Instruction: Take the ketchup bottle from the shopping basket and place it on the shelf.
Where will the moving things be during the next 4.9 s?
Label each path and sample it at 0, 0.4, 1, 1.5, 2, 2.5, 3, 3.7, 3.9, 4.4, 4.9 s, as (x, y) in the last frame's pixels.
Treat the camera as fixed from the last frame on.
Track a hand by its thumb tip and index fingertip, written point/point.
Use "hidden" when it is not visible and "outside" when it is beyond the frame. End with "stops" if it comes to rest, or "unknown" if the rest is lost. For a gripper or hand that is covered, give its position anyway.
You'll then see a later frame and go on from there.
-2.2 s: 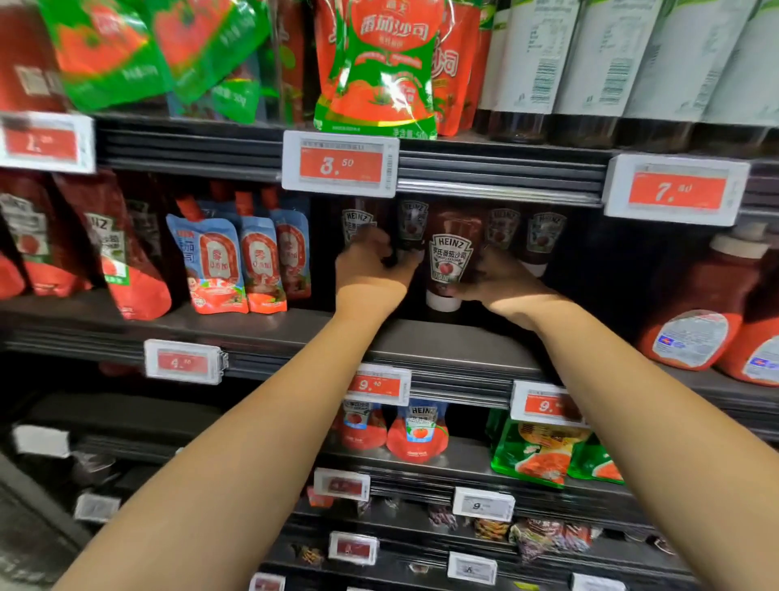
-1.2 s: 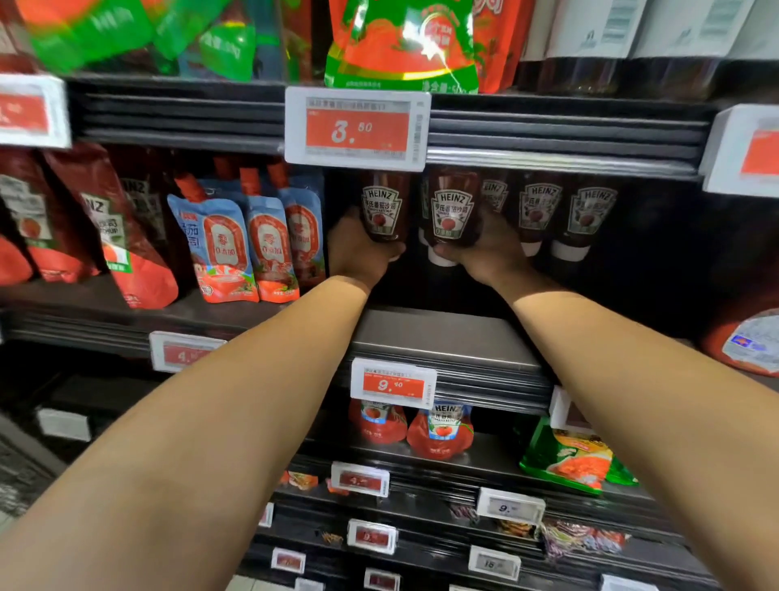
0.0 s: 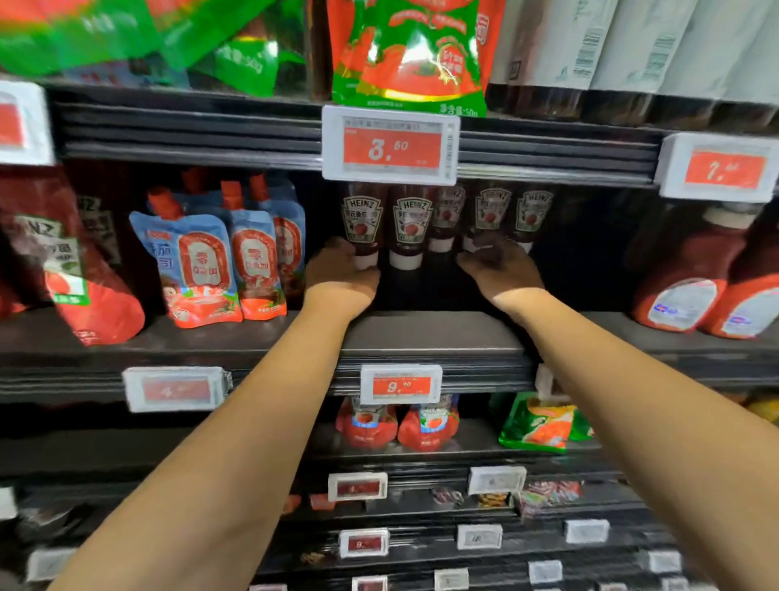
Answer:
Heinz ketchup bottle with white cap: hidden hidden hidden outside outside outside outside (506, 464) (465, 368) (422, 291) (472, 273)
Heinz ketchup bottle with white cap: hidden hidden outside outside outside outside outside (702, 456) (678, 357) (584, 281) (600, 266)
left hand: (373, 267)/(350, 255) (385, 292)/(376, 277) outside/(422, 575) outside outside outside outside (544, 490)/(495, 435) (501, 393)/(470, 337) (465, 309)/(435, 284) (511, 279)/(469, 258)
right hand: (456, 255)/(467, 249) (560, 321)/(561, 302) outside outside outside outside outside (702, 442)/(684, 358) (699, 326)/(675, 252) (565, 248)/(581, 221) (595, 262)/(625, 230)

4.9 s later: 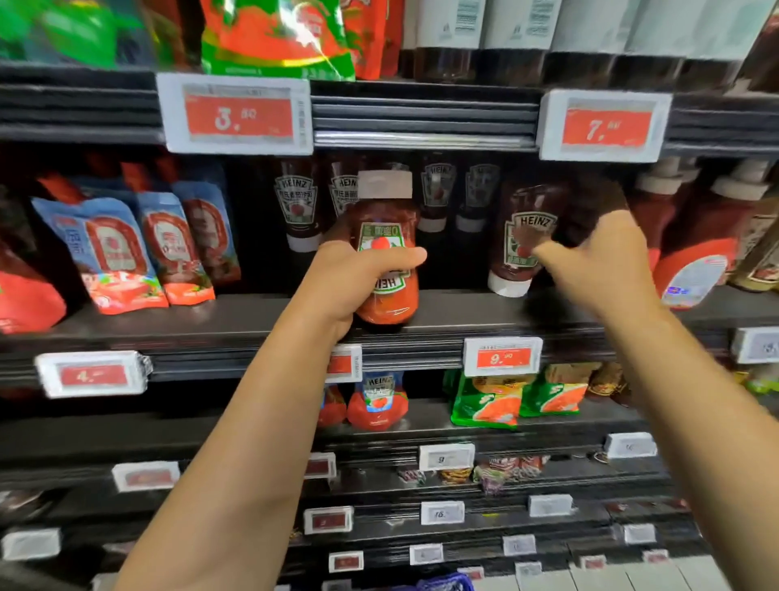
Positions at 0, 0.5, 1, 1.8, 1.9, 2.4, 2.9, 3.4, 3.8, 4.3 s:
Heinz ketchup bottle with white cap: (386, 250) (407, 236) (393, 231) (394, 239) (395, 234) (411, 208) (402, 201) stops
left hand: (423, 255)/(394, 235) (418, 245)/(425, 243) (384, 263)/(370, 235) (397, 279)/(391, 248) (399, 276)/(386, 247) (346, 213)/(264, 185) (356, 222)/(280, 193) (345, 222)/(266, 192) (482, 248)/(457, 245) (515, 244)/(490, 211)
right hand: (523, 236)/(555, 201) (394, 293)/(421, 252) (404, 219)/(409, 199) (380, 260)/(401, 223) (385, 256)/(407, 224) (401, 209)/(425, 195) (397, 203)/(418, 195) (404, 232)/(414, 217) (536, 266)/(558, 247) (504, 265)/(535, 229)

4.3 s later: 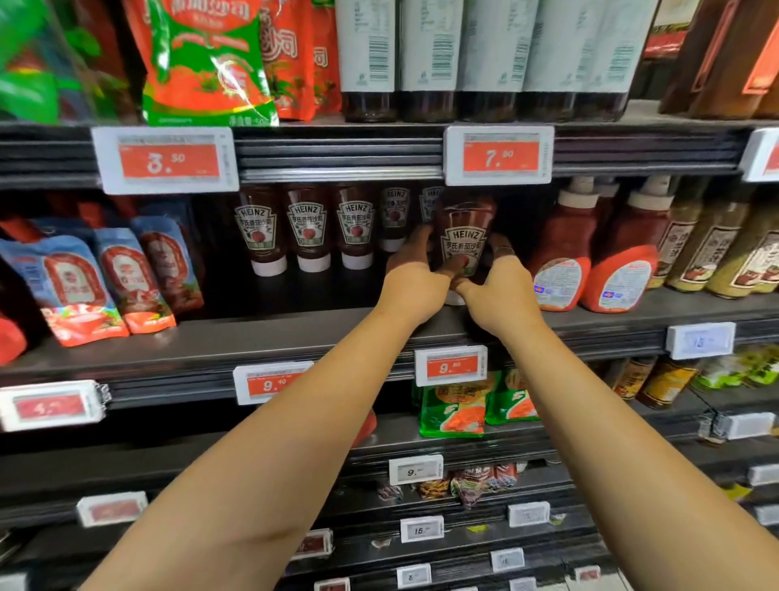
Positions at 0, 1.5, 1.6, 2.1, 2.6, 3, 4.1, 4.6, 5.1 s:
Heinz ketchup bottle with white cap: (464, 245) (403, 222) stops
left hand: (460, 260)/(437, 230) (310, 239)/(237, 225) (307, 238)/(244, 230) (300, 238)/(237, 228) (297, 260)/(281, 253) (301, 297)/(301, 285) outside outside outside
right hand: (453, 279)/(480, 244) (397, 241)/(415, 225) (394, 241)/(415, 224) (391, 244)/(418, 224) (434, 273)/(452, 263) (493, 330)/(493, 316) outside unknown

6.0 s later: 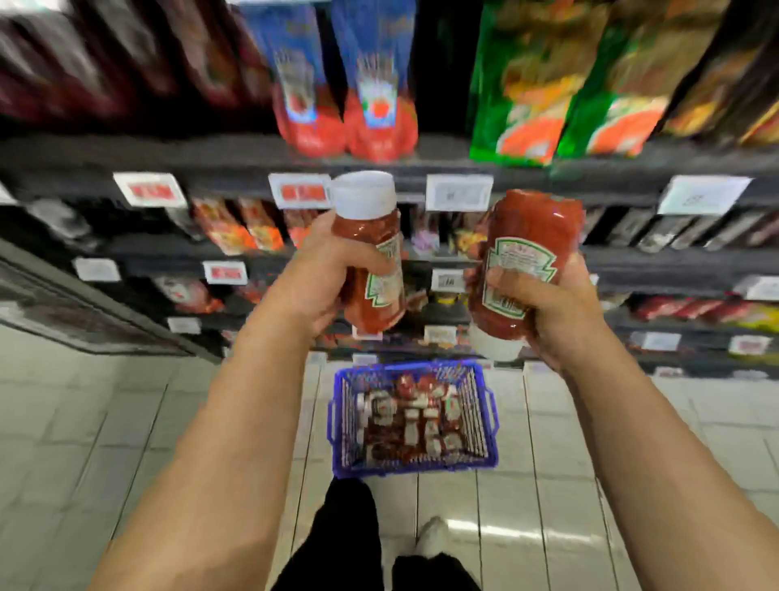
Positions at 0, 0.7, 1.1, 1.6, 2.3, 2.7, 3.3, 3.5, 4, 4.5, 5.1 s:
Heinz ketchup bottle with white cap: (369, 252) outside outside outside outside outside outside outside outside outside outside
Heinz ketchup bottle with white cap: (521, 272) outside outside outside outside stops
left hand: (387, 276)/(397, 234) outside outside outside outside outside outside outside outside outside outside
right hand: (483, 279)/(486, 244) outside outside outside outside outside outside outside outside outside outside

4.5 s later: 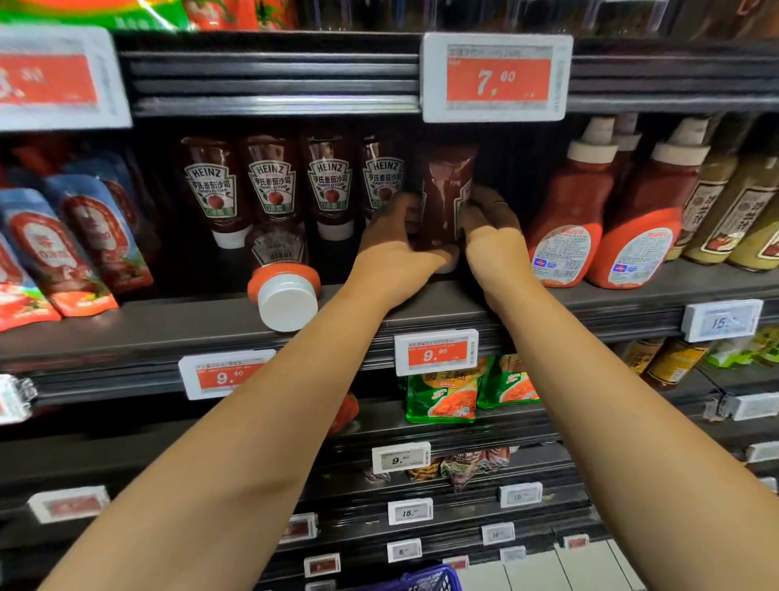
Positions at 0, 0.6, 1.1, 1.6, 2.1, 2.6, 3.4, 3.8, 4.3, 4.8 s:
Heinz ketchup bottle with white cap: (444, 205) (454, 206) (448, 184) (444, 181) (438, 179) (438, 178) (432, 183) stops
Heinz ketchup bottle with white cap: (282, 268) (282, 268) (282, 268) (282, 268) (282, 268) (282, 268) (282, 268) (260, 258) (205, 234) (217, 235)
left hand: (453, 250)/(431, 209) (437, 239)/(428, 215) (427, 205)/(421, 206) (406, 188)/(386, 157) (381, 191)/(365, 126) (388, 191)/(364, 125) (247, 218)/(240, 251) (263, 261)/(256, 252) (227, 255)/(181, 199) (186, 248)/(213, 223)
right hand: (460, 210)/(452, 194) (430, 216)/(467, 183) (425, 190)/(457, 177) (424, 186)/(456, 169) (417, 196)/(450, 177) (417, 199)/(451, 175) (292, 232)/(315, 284) (242, 273)/(298, 285) (198, 305)/(254, 258) (192, 294)/(267, 238)

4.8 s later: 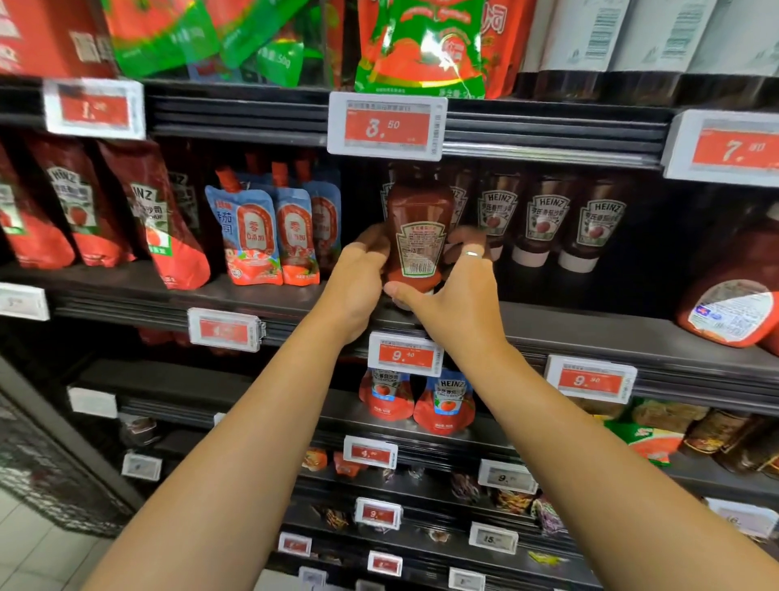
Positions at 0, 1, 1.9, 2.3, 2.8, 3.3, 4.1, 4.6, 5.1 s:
Heinz ketchup bottle with white cap: (420, 241) (406, 232) (389, 215) (391, 215) (390, 215) (389, 214) hidden hidden hidden
left hand: (385, 248)/(408, 231) (428, 257)/(394, 242) (404, 229)/(370, 216) (402, 230)/(371, 215) (394, 249)/(378, 242) (394, 267)/(396, 263) outside outside outside
right hand: (387, 284)/(447, 249) (409, 281)/(419, 259) (410, 235)/(411, 242) (410, 240)/(409, 244) (451, 271)/(459, 264) (566, 322)/(575, 303) outside outside outside

